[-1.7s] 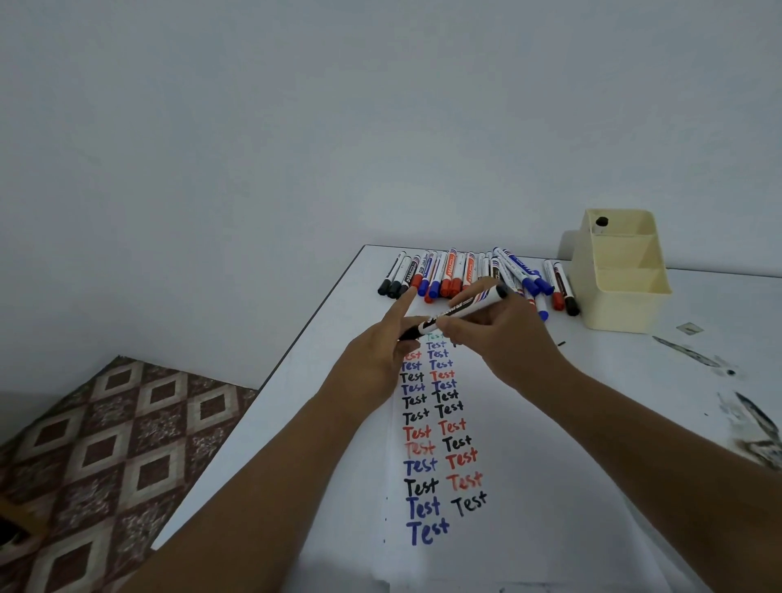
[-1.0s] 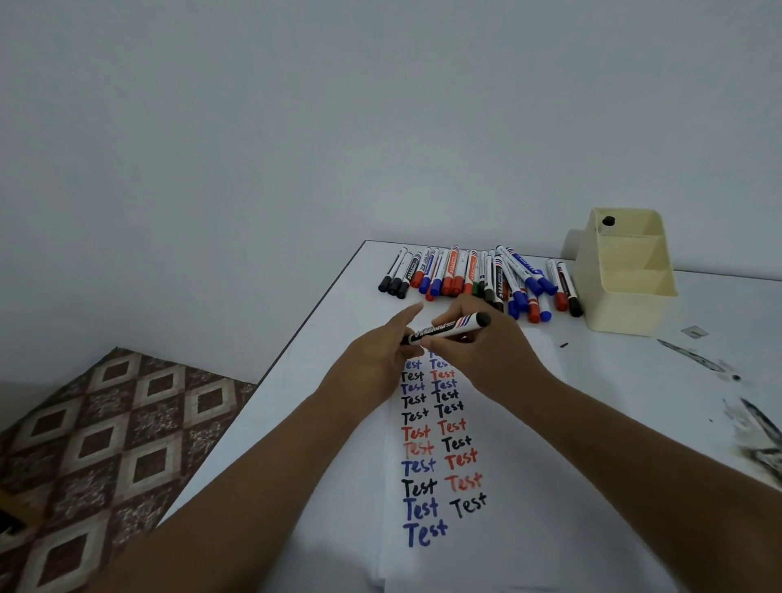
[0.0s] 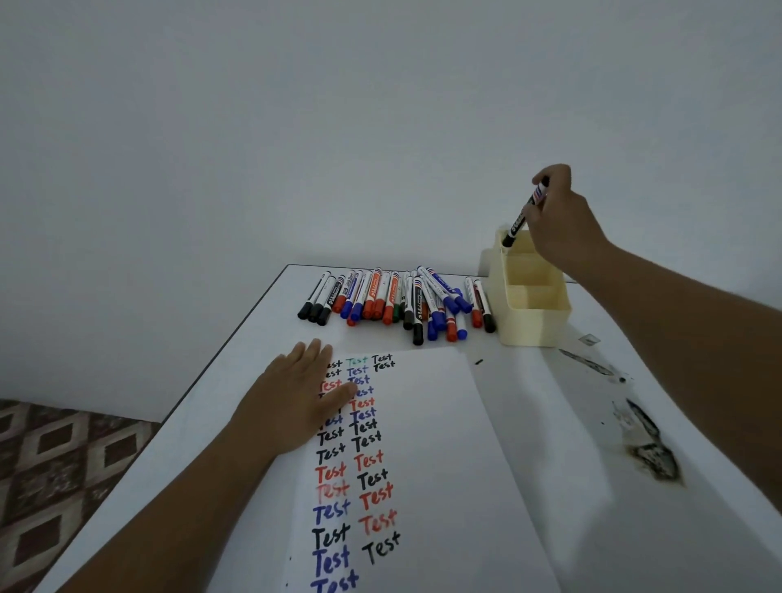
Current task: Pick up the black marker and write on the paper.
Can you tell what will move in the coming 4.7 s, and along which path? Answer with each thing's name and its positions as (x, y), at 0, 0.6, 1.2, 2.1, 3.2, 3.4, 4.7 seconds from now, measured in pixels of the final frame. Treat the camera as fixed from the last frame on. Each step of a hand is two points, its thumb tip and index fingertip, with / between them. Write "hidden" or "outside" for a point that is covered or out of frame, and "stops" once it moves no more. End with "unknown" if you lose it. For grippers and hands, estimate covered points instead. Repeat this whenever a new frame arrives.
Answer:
black marker with printed white barrel: (525, 213) (504, 233) stops
black marker with printed white barrel: (313, 296) (313, 296) (313, 296) (294, 300) (379, 324) (373, 332) (387, 345)
left hand: (355, 385)/(330, 341) (355, 384)/(332, 341) (320, 334)/(313, 326) (268, 318)/(268, 319) (358, 345)/(369, 335) (360, 353)/(367, 336) (346, 361)/(354, 334)
right hand: (536, 204)/(540, 185) (504, 244)/(520, 213) (369, 410)/(379, 355) (373, 409)/(380, 354) (386, 302)/(375, 312) (389, 309)/(376, 313) (396, 354)/(378, 334)

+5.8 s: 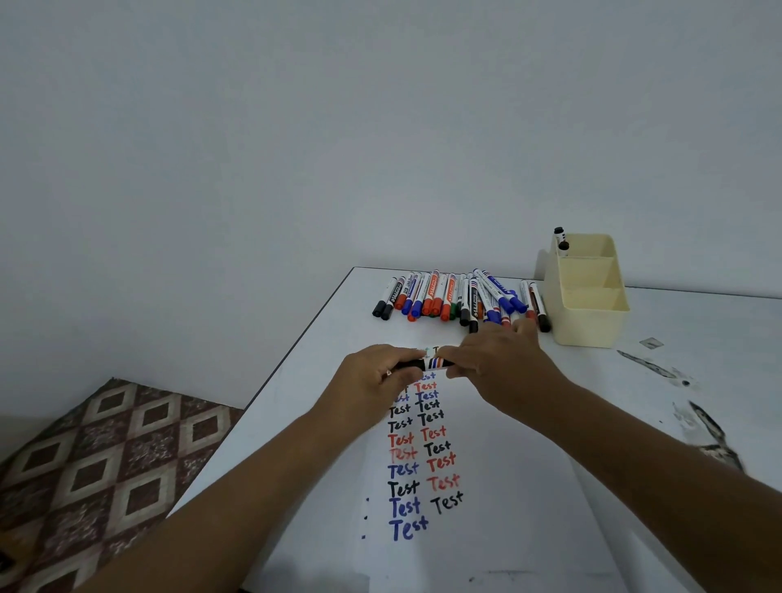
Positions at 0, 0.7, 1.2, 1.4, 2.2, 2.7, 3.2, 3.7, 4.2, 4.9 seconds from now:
black marker with printed white barrel: (445, 361) (494, 321) (498, 326) (490, 329) (493, 329) (492, 330) (498, 329) (501, 327) (506, 326) (450, 325)
left hand: (422, 367)/(423, 345) (418, 392)/(401, 346) (416, 392)/(401, 346) (417, 391)/(404, 344) (416, 392)/(405, 348) (416, 392)/(405, 347) (415, 392)/(405, 347) (416, 392)/(405, 348) (416, 392)/(407, 348) (412, 375)/(387, 308)
right hand: (450, 362)/(437, 349) (477, 300)/(473, 316) (457, 338)/(463, 335) (453, 340)/(459, 339) (457, 339)/(463, 339) (454, 342)/(463, 343) (462, 341)/(468, 344) (466, 342)/(471, 343) (466, 337)/(473, 333) (452, 337)/(437, 308)

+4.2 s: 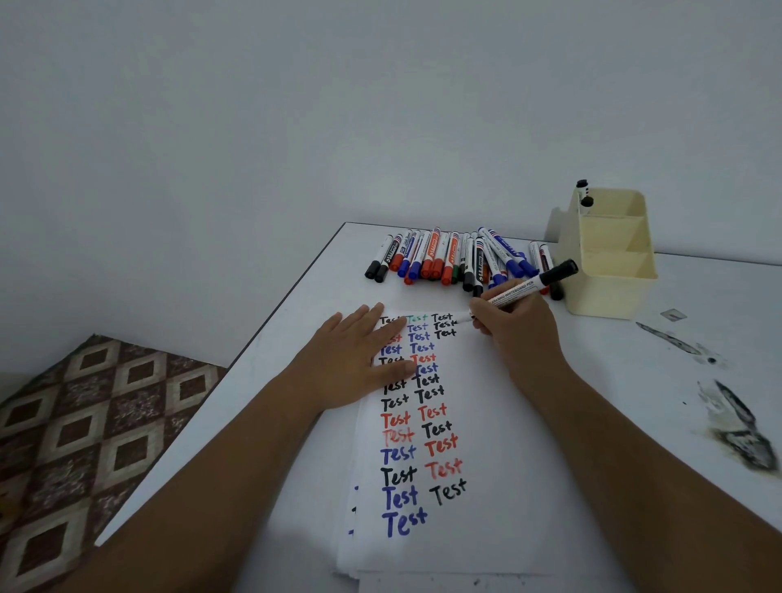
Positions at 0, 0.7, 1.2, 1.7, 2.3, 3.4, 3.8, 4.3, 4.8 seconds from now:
black marker with printed white barrel: (518, 292) (456, 291) (425, 339) (421, 338) (445, 281) (424, 302) (416, 299) (546, 236) (665, 137)
left hand: (413, 365)/(403, 315) (409, 347)/(383, 268) (402, 338)/(395, 305) (410, 345)/(405, 325) (385, 330)/(377, 269) (379, 328)/(386, 325) (382, 323)/(385, 320) (411, 349)/(379, 303) (413, 352)/(383, 301)
right hand: (472, 304)/(479, 300) (457, 304)/(441, 270) (440, 341)/(407, 317) (452, 330)/(410, 320) (433, 295)/(444, 277) (407, 310)/(420, 300) (403, 308)/(409, 295) (535, 246)/(567, 181) (673, 134)/(693, 71)

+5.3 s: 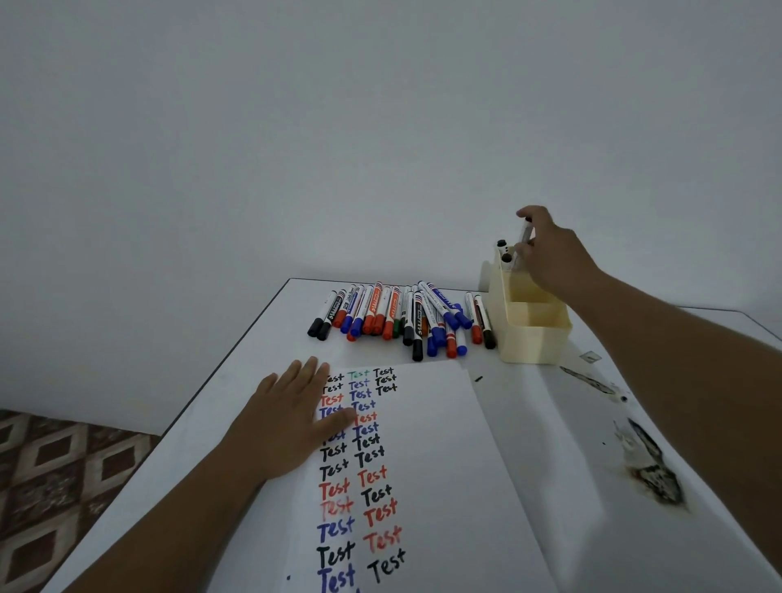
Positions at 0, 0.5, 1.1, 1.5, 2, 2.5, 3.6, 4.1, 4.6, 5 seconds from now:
black marker with printed white barrel: (523, 242) (521, 249) (518, 258) stops
black marker with plain white barrel: (323, 314) (323, 314) (323, 314) (323, 314) (308, 317) (341, 317) (377, 362) (405, 350) (419, 352) (396, 362)
left hand: (352, 414)/(326, 360) (354, 413)/(328, 359) (347, 393)/(326, 361) (322, 339)/(317, 320) (293, 329)/(284, 338) (317, 342)/(334, 338) (361, 374)/(370, 365) (350, 372)/(349, 339) (352, 378)/(360, 359) (354, 382)/(360, 361)
right hand: (521, 244)/(521, 216) (503, 258)/(507, 221) (379, 430)/(391, 374) (379, 439)/(391, 373) (380, 439)/(391, 372) (380, 438)/(391, 374) (391, 350)/(383, 354) (415, 319)/(404, 326) (422, 359)/(389, 337) (416, 363)/(391, 355)

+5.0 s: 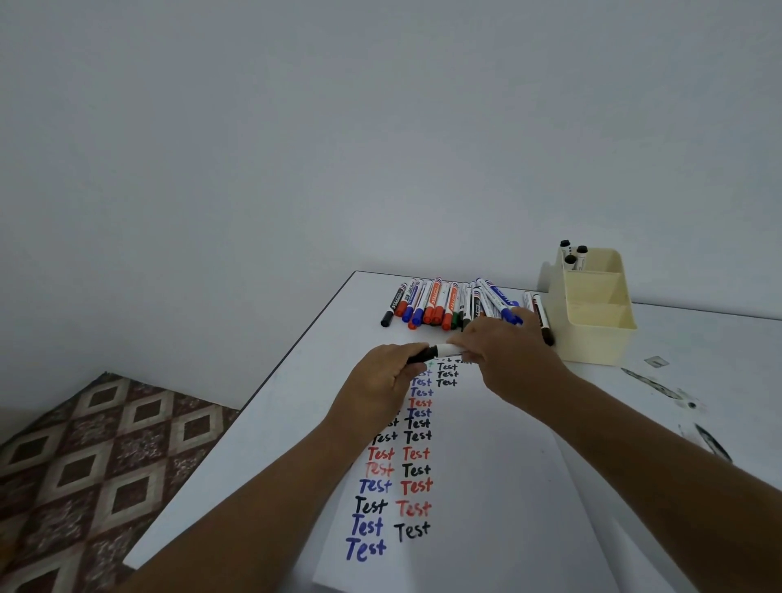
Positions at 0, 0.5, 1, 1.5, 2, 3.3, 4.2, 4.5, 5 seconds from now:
black marker with plain white barrel: (455, 350) (454, 362) (452, 360) (483, 315) (499, 342) (486, 347) (488, 347) (492, 346) (514, 336)
left hand: (417, 362)/(422, 345) (418, 368)/(424, 356) (422, 363)/(427, 349) (402, 356)/(389, 326) (412, 370)/(408, 343) (429, 373)/(413, 344) stops
right hand: (474, 351)/(451, 342) (478, 360)/(444, 353) (472, 357)/(444, 351) (461, 320)/(478, 316) (470, 340)/(475, 344) (447, 370)/(460, 363) (453, 370)/(468, 364) (457, 366)/(472, 359) (471, 351)/(480, 348)

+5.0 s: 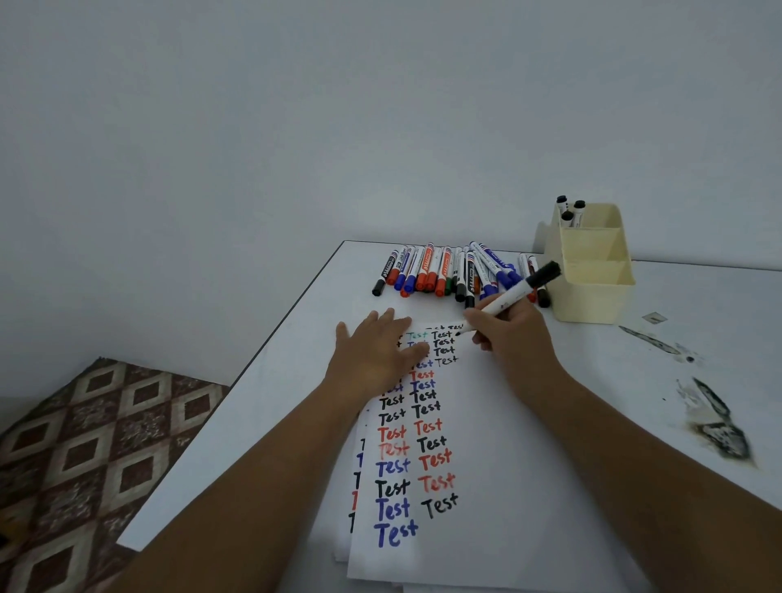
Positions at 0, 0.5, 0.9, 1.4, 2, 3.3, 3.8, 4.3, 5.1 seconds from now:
black marker with plain white barrel: (510, 297) (605, 303) (629, 340) (613, 348) (621, 340) (575, 327) (551, 345) (618, 284) (575, 322)
white paper with rows of "Test": (469, 432) (471, 424) (476, 430) (467, 429) (468, 425) (560, 469) stops
left hand: (425, 340)/(406, 315) (423, 337)/(407, 315) (426, 346)/(400, 309) (427, 367)/(394, 319) (432, 361)/(397, 322) (545, 336)/(553, 258) (535, 357)/(534, 308) (512, 343)/(511, 297) (521, 346)/(528, 338)
right hand: (466, 315)/(475, 312) (547, 303)/(562, 304) (566, 349)/(572, 347) (550, 358)/(558, 355) (561, 352)/(567, 350) (577, 344)/(598, 344) (570, 358)/(571, 336) (596, 294)/(600, 280) (553, 341)/(573, 316)

